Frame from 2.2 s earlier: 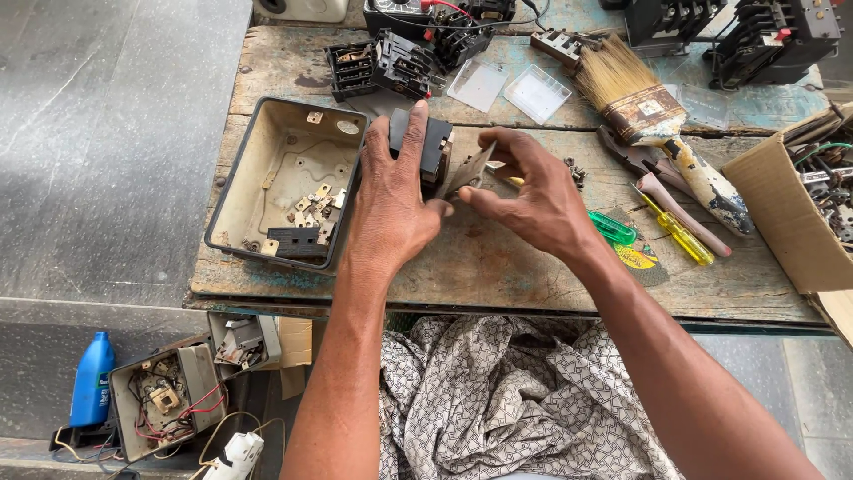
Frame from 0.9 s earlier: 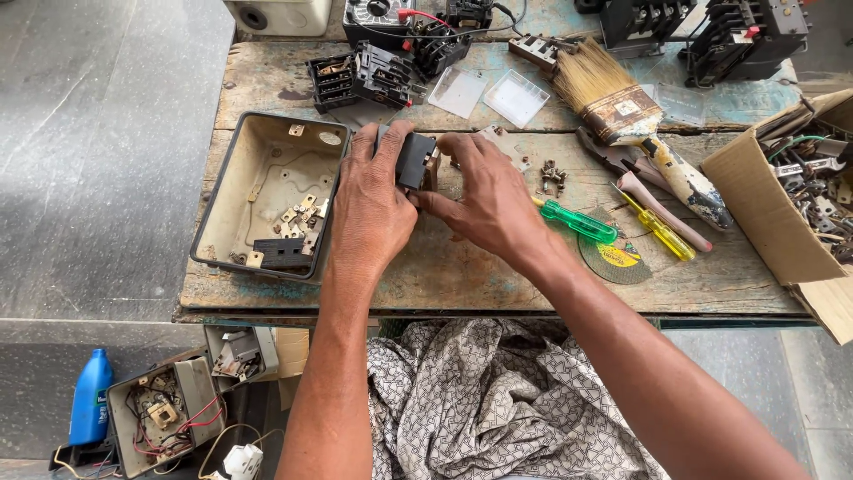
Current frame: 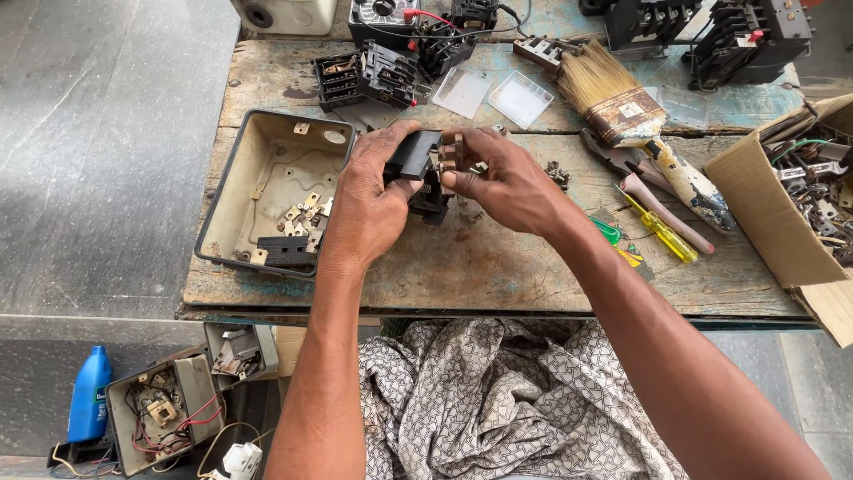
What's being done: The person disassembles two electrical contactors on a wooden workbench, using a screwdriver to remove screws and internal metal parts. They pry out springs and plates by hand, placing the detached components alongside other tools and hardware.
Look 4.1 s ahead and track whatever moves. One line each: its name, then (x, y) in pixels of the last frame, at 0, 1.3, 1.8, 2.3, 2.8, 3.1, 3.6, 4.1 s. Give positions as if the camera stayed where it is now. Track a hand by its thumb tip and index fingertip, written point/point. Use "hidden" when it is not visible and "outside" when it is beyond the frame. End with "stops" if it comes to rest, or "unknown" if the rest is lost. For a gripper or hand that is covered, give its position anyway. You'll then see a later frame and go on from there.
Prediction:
black contactor housing: (417, 171) (409, 173) (413, 175) (415, 172) (416, 165) (420, 163) (423, 158) (441, 170)
coil and core with looped wires: (450, 153) (451, 134) (447, 126) stops
left hand: (417, 182)/(416, 120) (400, 179)/(402, 126) (408, 182)/(404, 121) (420, 175)/(397, 123) (424, 173)/(400, 122) (429, 172)/(403, 121) (414, 183)/(400, 124) (441, 211)/(430, 142)
right hand: (444, 181)/(443, 135) (437, 158)/(455, 131) (439, 160)/(446, 151) (451, 182)/(453, 170) (430, 197)/(428, 172) (441, 194)/(438, 176) (496, 199)/(499, 196) (522, 180)/(514, 177)

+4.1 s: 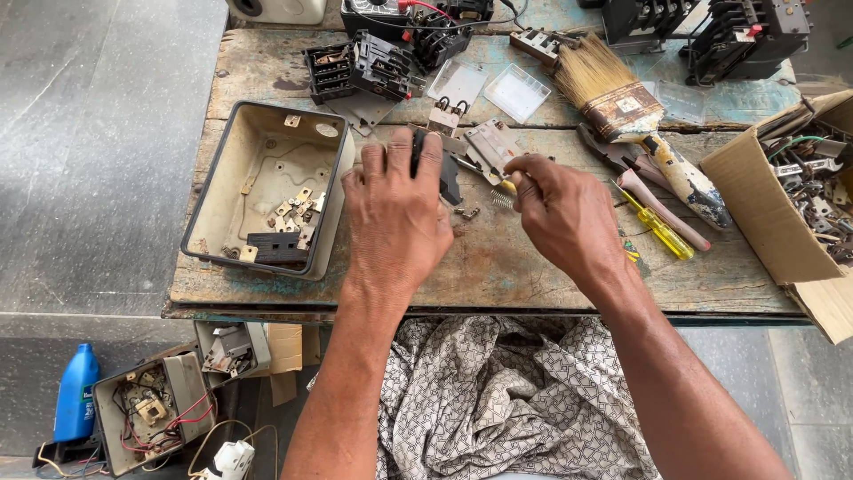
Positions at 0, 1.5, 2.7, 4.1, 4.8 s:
black contactor housing: (437, 167) (414, 175) (391, 255) (380, 263) (380, 249)
metal contact carrier bar: hidden hidden (394, 206) (390, 206) (418, 205)
left hand: (437, 209)/(426, 138) (422, 214)/(377, 133) (388, 294)/(363, 222) (391, 295)/(342, 232) (404, 285)/(329, 214)
right hand: (520, 177)/(511, 174) (475, 195)/(478, 181) (418, 196)/(404, 187) (383, 201)/(399, 195) (418, 177)/(418, 182)

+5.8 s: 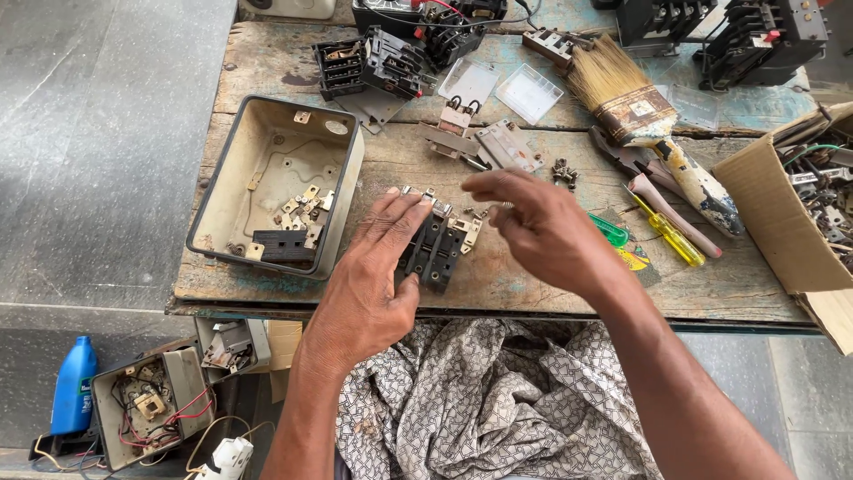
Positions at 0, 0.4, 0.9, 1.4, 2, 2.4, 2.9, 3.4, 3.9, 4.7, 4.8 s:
black contactor housing: (433, 251) (434, 244) (423, 252) (417, 247) (413, 232) (417, 232) (417, 232) (422, 239) (446, 242) stops
green-handled screwdriver with yellow shaft: (606, 229) (557, 203) (547, 203) (540, 208) (530, 246) (533, 254) (537, 261) (551, 257) (564, 244) (497, 245) (483, 248)
left hand: (403, 280)/(423, 200) (468, 270)/(385, 199) (429, 289)/(407, 191) (401, 291)/(409, 186) (419, 266)/(393, 181) (445, 259)/(400, 185) (440, 243)/(402, 186) (439, 250)/(402, 177) (455, 268)/(433, 203) (450, 260)/(431, 201) (449, 256)/(431, 202)
right hand: (494, 212)/(468, 190) (544, 221)/(553, 198) (554, 210)/(563, 208) (549, 218)/(549, 216) (532, 257)/(530, 240) (546, 273)/(524, 240) (545, 281)/(532, 249) (569, 280)/(572, 264) (595, 273)/(579, 236) (538, 277)/(540, 255) (558, 272)/(519, 248)

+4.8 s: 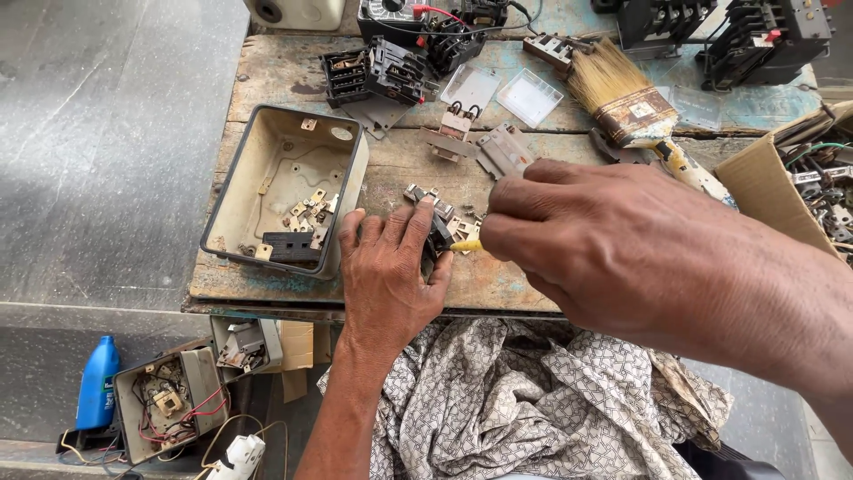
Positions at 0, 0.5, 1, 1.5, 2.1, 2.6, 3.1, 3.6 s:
black contactor housing: (437, 240) (427, 264) (426, 259) (433, 240) stops
green-handled screwdriver with yellow shaft: (471, 245) (462, 240) (452, 234) (439, 226) (418, 223) (420, 225) (418, 187) (406, 192)
right hand: (546, 269)/(507, 246) (509, 274)/(444, 234) (467, 191)/(459, 248) (467, 80)/(469, 177) (365, 52)/(388, 132) (428, 82)/(421, 152) (375, 23)/(411, 99) (339, 33)/(392, 111)

